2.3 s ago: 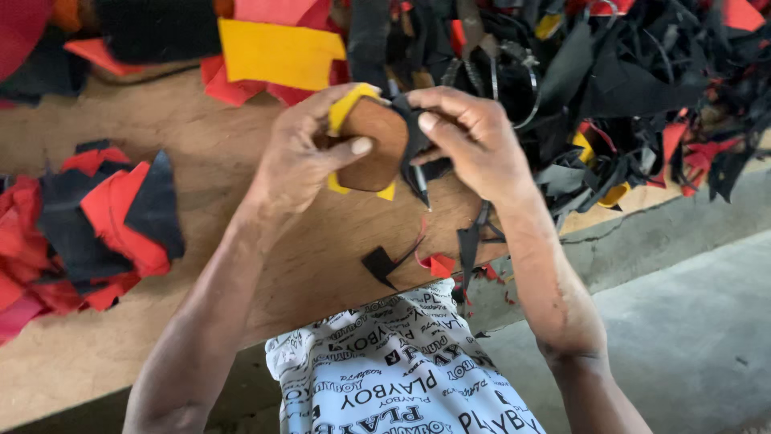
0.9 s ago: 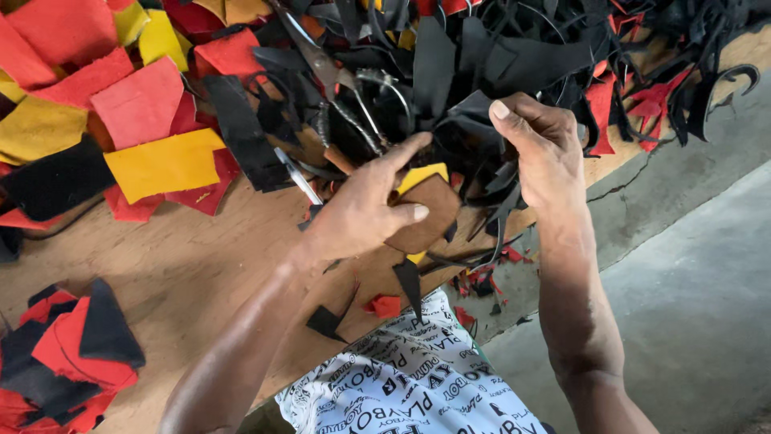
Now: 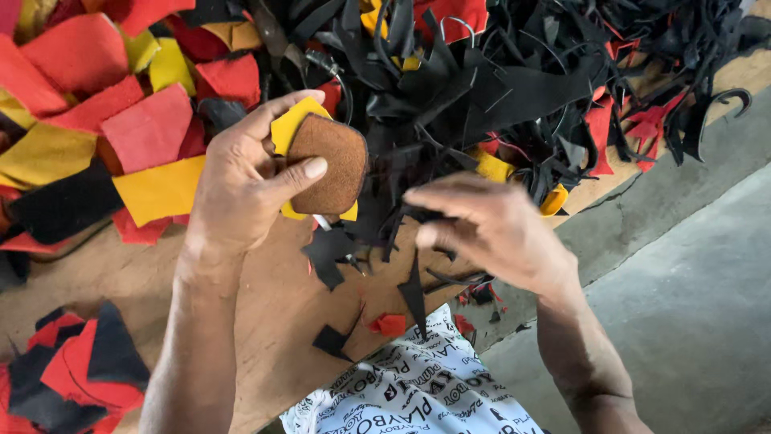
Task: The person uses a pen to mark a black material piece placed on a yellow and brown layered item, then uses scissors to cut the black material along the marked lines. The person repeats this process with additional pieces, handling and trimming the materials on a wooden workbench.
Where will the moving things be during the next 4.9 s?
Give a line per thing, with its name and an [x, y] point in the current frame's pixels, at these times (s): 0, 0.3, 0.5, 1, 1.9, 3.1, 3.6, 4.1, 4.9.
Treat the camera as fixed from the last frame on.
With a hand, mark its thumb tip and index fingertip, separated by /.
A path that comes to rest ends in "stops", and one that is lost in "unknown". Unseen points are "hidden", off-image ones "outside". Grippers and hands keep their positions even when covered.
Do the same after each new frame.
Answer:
brown template layered on yellow leather: [325, 165] [350, 144] [345, 129] [300, 119] [278, 150] [229, 226] [298, 190] [282, 187] [264, 201]
pointed black leather scrap: hidden hidden hidden hidden hidden hidden [383, 105] [384, 104] [330, 157]
left hand: [323, 165]/[317, 99] [351, 144]/[350, 79] [344, 130]/[342, 62] [298, 122]/[287, 55] [281, 151]/[269, 99] [229, 231]/[217, 179] [300, 191]/[300, 141] [280, 191]/[272, 136] [264, 203]/[259, 159]
right hand: [427, 232]/[419, 187] [420, 164]/[421, 101] [403, 212]/[393, 159] [394, 222]/[389, 190] [371, 184]/[374, 151] [308, 267]/[308, 243] [383, 148]/[400, 109] [436, 125]/[424, 128] [364, 179]/[342, 140]

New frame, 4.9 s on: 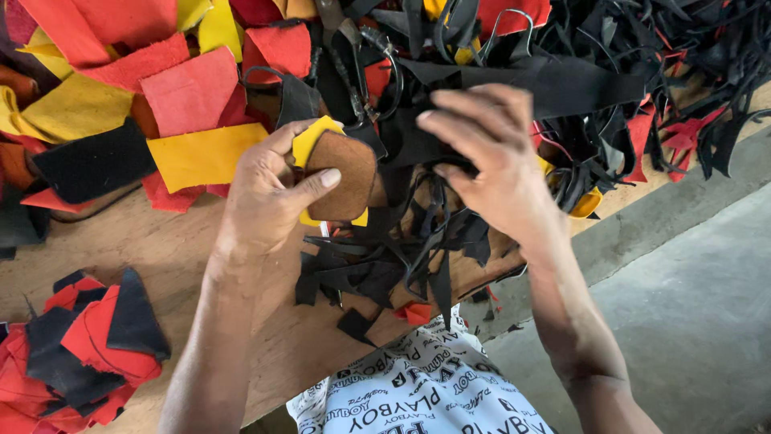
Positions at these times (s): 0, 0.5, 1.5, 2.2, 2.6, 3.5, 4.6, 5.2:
brown template layered on yellow leather: [339, 175] [318, 183] [233, 226] [183, 265] [174, 263] [187, 258] stops
black leather piece: hidden [408, 124] [296, 207] [225, 203] [202, 208] [212, 220] [211, 222] [211, 235]
left hand: [339, 177]/[338, 130] [318, 189]/[312, 138] [236, 230]/[221, 184] [187, 270]/[160, 224] [173, 266]/[145, 221] [193, 260]/[161, 219] [191, 262]/[165, 221] [186, 266]/[168, 216]
right hand: [444, 161]/[436, 118] [443, 122]/[436, 102] [291, 221]/[301, 185] [250, 212]/[243, 191] [232, 237]/[209, 196] [231, 222]/[217, 206] [228, 225]/[211, 212] [225, 230]/[207, 218]

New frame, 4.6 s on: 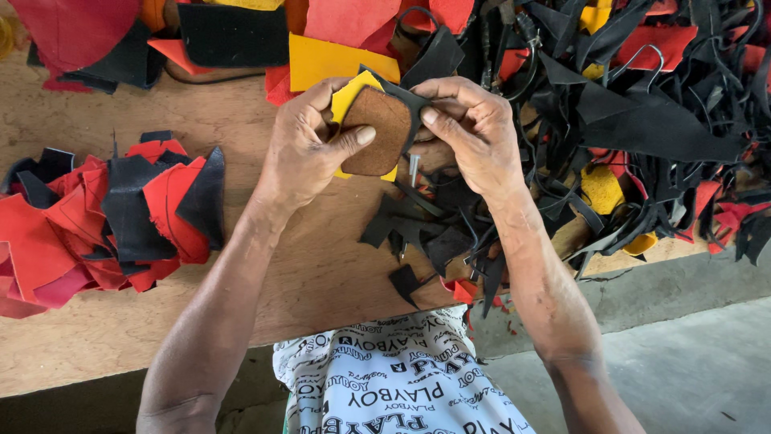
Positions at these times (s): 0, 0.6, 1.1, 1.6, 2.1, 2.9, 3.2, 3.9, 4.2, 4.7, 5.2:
brown template layered on yellow leather: [372, 130] [369, 135] [371, 137] [367, 135] [368, 139] [366, 137] [367, 139] [360, 132] stops
black leather piece: [408, 104] [406, 115] [411, 118] [410, 124] [408, 126] [405, 123] [406, 125] [405, 123] [404, 121] stops
left hand: [377, 132]/[371, 86] [368, 136]/[367, 85] [367, 137]/[370, 88] [367, 138]/[368, 87] [367, 142]/[367, 93] [366, 140]/[364, 90] [367, 141]/[365, 89] [360, 135]/[354, 81] [362, 135]/[354, 80] [359, 136]/[355, 85] [355, 131]/[352, 85]
right hand: [424, 112]/[414, 94] [426, 113]/[409, 98] [426, 109]/[410, 98] [427, 113]/[414, 102] [424, 115]/[409, 101] [420, 115]/[407, 102] [421, 115]/[406, 105] [425, 117]/[414, 107] [425, 116]/[416, 106] [424, 121]/[414, 110] [399, 159]/[400, 115]

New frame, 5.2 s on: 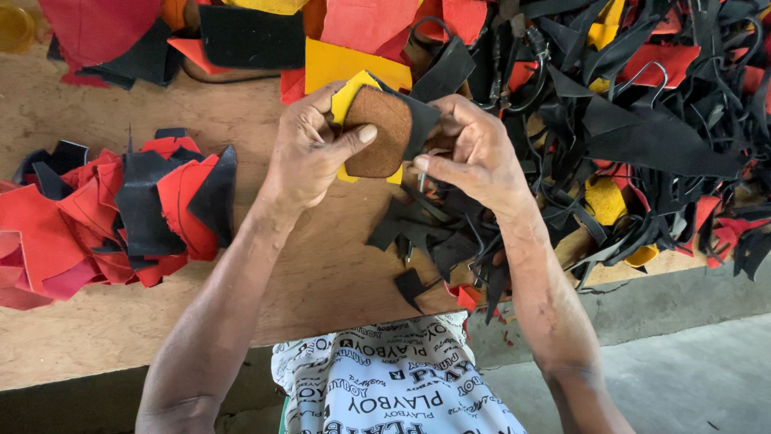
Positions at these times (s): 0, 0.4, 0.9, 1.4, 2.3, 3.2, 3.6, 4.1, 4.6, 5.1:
brown template layered on yellow leather: [375, 130] [399, 136] [437, 229] [439, 223] [365, 136] [414, 203] [392, 169] [348, 161] [335, 195] [340, 196]
black leather piece: [419, 121] [447, 124] [519, 225] [488, 197] [410, 122] [482, 200] [450, 155] [394, 146] [372, 183] [373, 195]
left hand: [374, 133]/[374, 88] [397, 145]/[410, 109] [487, 290]/[518, 289] [458, 258]/[491, 235] [373, 133]/[370, 83] [457, 253]/[462, 233] [398, 191]/[416, 155] [348, 160]/[345, 113] [337, 196]/[335, 160] [343, 193]/[342, 155]
right hand: [417, 161]/[419, 119] [415, 161]/[430, 120] [483, 209]/[486, 172] [439, 180]/[450, 142] [384, 167]/[400, 125] [450, 193]/[463, 169] [412, 186]/[426, 156] [371, 197]/[388, 157] [410, 216]/[414, 161] [349, 179]/[344, 144]

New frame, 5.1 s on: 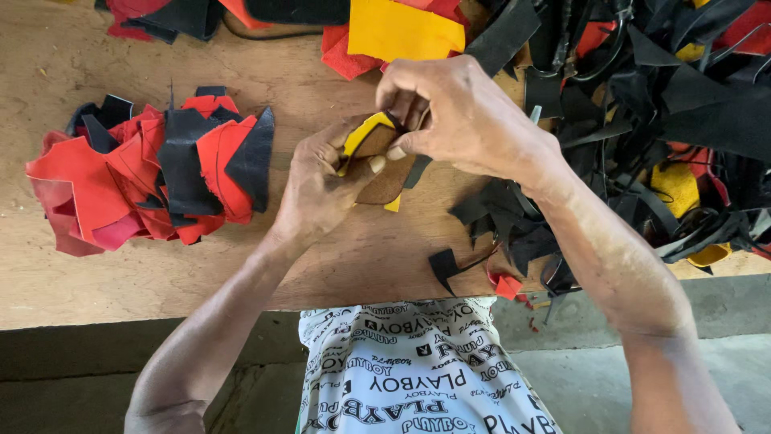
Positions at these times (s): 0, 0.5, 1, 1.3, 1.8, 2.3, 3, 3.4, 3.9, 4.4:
brown template layered on yellow leather: [382, 165] [372, 157] [355, 143] [351, 141] [332, 142] [324, 122] [327, 127] [327, 139] [325, 138] [314, 127]
black leather piece: [417, 166] [408, 159] [390, 145] [383, 147] [369, 127] [363, 118] [367, 128] [365, 138] [364, 138] [355, 127]
left hand: [385, 162]/[387, 120] [366, 154]/[348, 91] [328, 191]/[357, 154] [324, 184]/[355, 148] [291, 170]/[317, 101] [306, 167]/[298, 78] [305, 181]/[294, 90] [308, 187]/[295, 107] [305, 187]/[294, 107] [297, 178]/[261, 74]
right hand: [393, 147]/[391, 107] [391, 129]/[377, 104] [363, 121]/[361, 90] [360, 113]/[353, 87] [358, 143]/[346, 100] [359, 170]/[345, 113] [362, 171]/[349, 117] [360, 180]/[344, 126] [357, 178]/[342, 125] [350, 168]/[334, 113]

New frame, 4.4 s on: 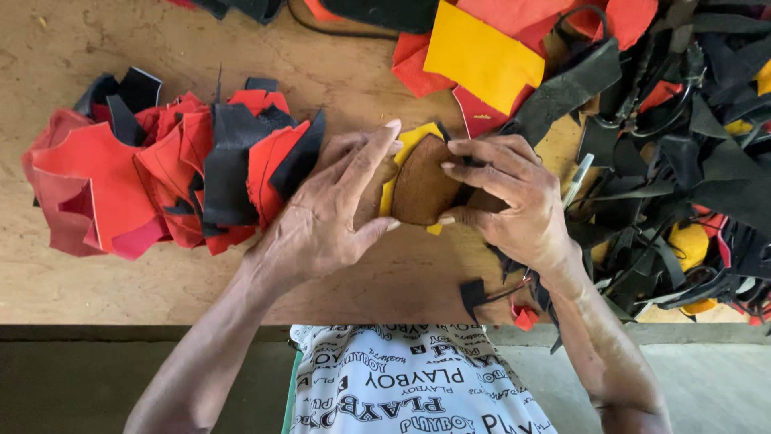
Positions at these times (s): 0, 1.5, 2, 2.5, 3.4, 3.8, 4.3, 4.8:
brown template layered on yellow leather: [424, 178] [422, 175] [419, 177] [450, 178] [480, 186] [477, 180] [474, 177] [466, 185]
black leather piece: [465, 183] [462, 182] [461, 184] [489, 184] [522, 184] [521, 177] [516, 173] [511, 188]
left hand: [391, 227]/[389, 119] [392, 221]/[386, 112] [390, 222]/[391, 124] [401, 213]/[438, 180] [445, 225]/[476, 190] [438, 223]/[483, 197] [428, 218]/[479, 194] [406, 218]/[467, 202]
right hand: [445, 221]/[449, 168] [443, 217]/[448, 165] [441, 220]/[444, 167] [471, 212]/[478, 158] [522, 211]/[543, 167] [518, 205]/[540, 165] [514, 203]/[535, 163] [543, 201]/[521, 183]

